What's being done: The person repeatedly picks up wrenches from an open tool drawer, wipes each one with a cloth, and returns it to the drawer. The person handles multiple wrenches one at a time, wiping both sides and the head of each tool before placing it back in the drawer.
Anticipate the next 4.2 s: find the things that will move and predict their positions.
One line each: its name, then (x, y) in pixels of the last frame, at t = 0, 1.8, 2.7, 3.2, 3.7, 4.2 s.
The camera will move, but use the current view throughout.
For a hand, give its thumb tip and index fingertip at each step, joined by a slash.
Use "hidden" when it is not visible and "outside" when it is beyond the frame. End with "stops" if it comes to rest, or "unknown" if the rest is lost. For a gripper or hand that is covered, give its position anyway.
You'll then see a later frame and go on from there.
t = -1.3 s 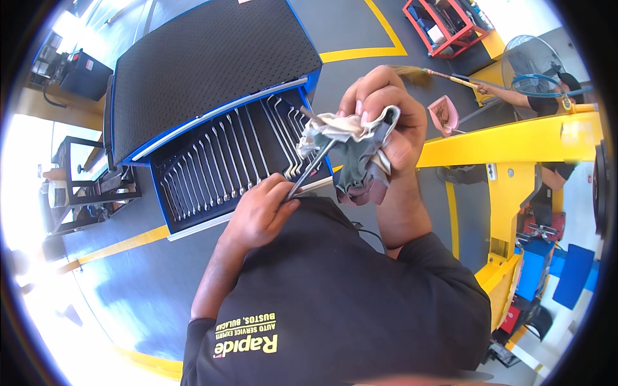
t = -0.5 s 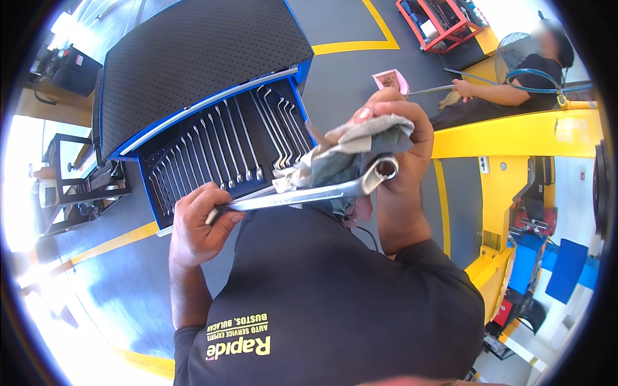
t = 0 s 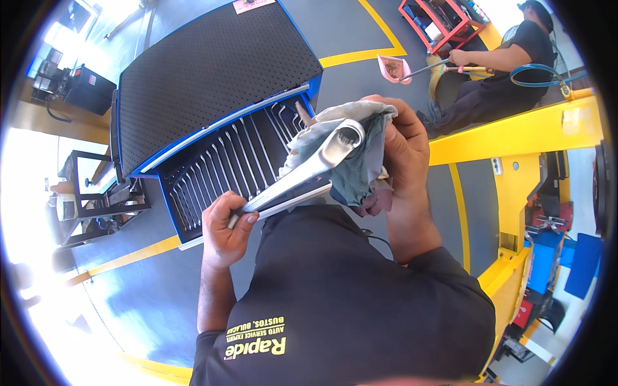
grey-green cleaning cloth: (355, 162) (360, 191) (349, 175) (356, 185) (364, 169) (373, 157)
chrome offset ring wrench: (295, 178) (282, 160) (293, 153) (299, 155) stops
left hand: (257, 212)/(245, 210) (291, 186)/(295, 197) (296, 152)/(293, 132) (305, 154)/(292, 129) (301, 129)/(294, 121) (301, 126)/(295, 123)
right hand: (388, 131)/(371, 104) (351, 163)/(348, 161) (306, 164)/(306, 151) (315, 181)/(313, 168) (383, 155)/(375, 128) (415, 151)/(386, 138)

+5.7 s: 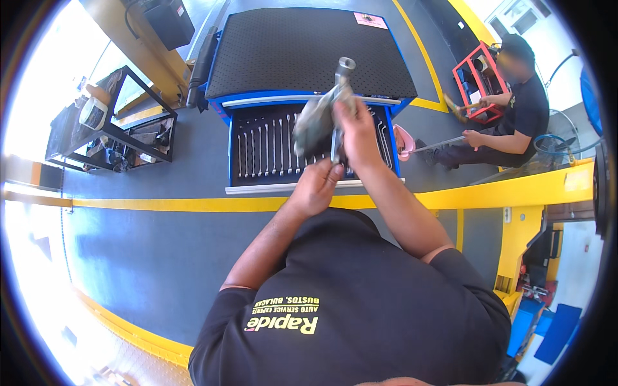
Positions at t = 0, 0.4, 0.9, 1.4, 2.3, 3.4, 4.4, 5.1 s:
grey-green cleaning cloth: (317, 124) (273, 118) (298, 135) (324, 148) (321, 186) (326, 179) (343, 180) (354, 173)
chrome offset ring wrench: (338, 121) (298, 125) (311, 107) (318, 106) (277, 140) (297, 169) (306, 172) (315, 172)
left hand: (340, 167)/(334, 175) (298, 174)/(292, 187) (308, 159)/(312, 173) (300, 158)/(293, 156) (228, 99)/(233, 110) (258, 160)/(248, 164) (267, 171)/(262, 171) (281, 174)/(274, 174)
right hand: (338, 102)/(334, 100) (301, 88)/(295, 80) (312, 86)/(302, 101) (320, 121)/(320, 128) (320, 165)/(311, 163) (333, 160)/(325, 152) (354, 168)/(345, 159) (364, 162)/(361, 151)

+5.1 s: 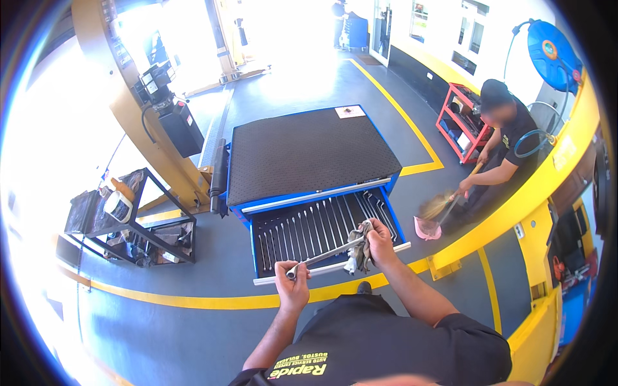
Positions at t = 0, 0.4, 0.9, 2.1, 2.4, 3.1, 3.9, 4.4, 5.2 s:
grey-green cleaning cloth: (359, 249) (339, 279) (345, 285) (328, 276) (329, 270) (337, 267) (327, 246) (316, 243) (326, 267)
chrome offset ring wrench: (326, 255) (302, 258) (303, 265) (288, 264) (289, 260) (301, 248) (306, 249) (302, 251) (310, 261)
left hand: (300, 261)/(294, 261) (278, 245)/(271, 246) (277, 252)/(272, 251) (260, 258)/(260, 257) (260, 257)/(255, 255) (282, 239)/(274, 231) (307, 260)/(310, 268) (305, 262)/(303, 267) (313, 272)/(310, 275)
right hand: (366, 238)/(361, 230) (339, 266)/(335, 262) (341, 276)/(337, 270) (326, 260)/(320, 253) (328, 250)/(322, 243) (334, 247)/(330, 242) (329, 237)/(319, 227) (327, 238)/(320, 223) (326, 251)/(321, 247)

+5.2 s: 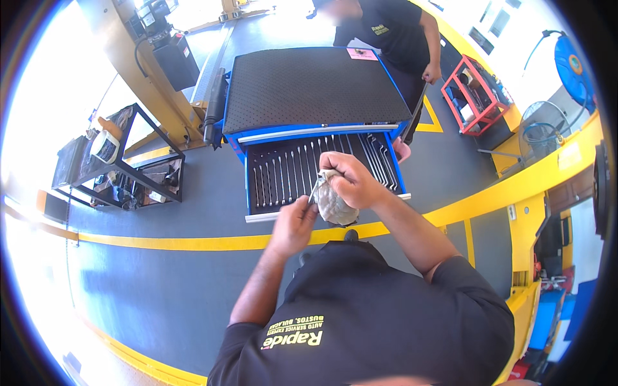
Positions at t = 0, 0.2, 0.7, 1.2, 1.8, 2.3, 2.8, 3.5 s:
grey-green cleaning cloth: (333, 201) (342, 200) (354, 195) (386, 233) (397, 227) (384, 216) (379, 219) (399, 213)
chrome offset ring wrench: (313, 194) (313, 202) (333, 201) (370, 181) (370, 165) (367, 179) (368, 184) hidden
left hand: (316, 206)/(312, 210) (311, 224)/(306, 224) (329, 221)/(328, 226) (368, 193)/(366, 196) (381, 178)/(371, 174) (372, 170)/(372, 155) (375, 180)/(371, 160) (381, 159)/(376, 155)
right hand: (335, 183)/(329, 178) (336, 183)/(331, 177) (356, 168)/(352, 166) (383, 217)/(384, 207) (391, 206)/(388, 197) (385, 200)/(384, 194) (382, 209)/(382, 200) (413, 202)/(401, 197)

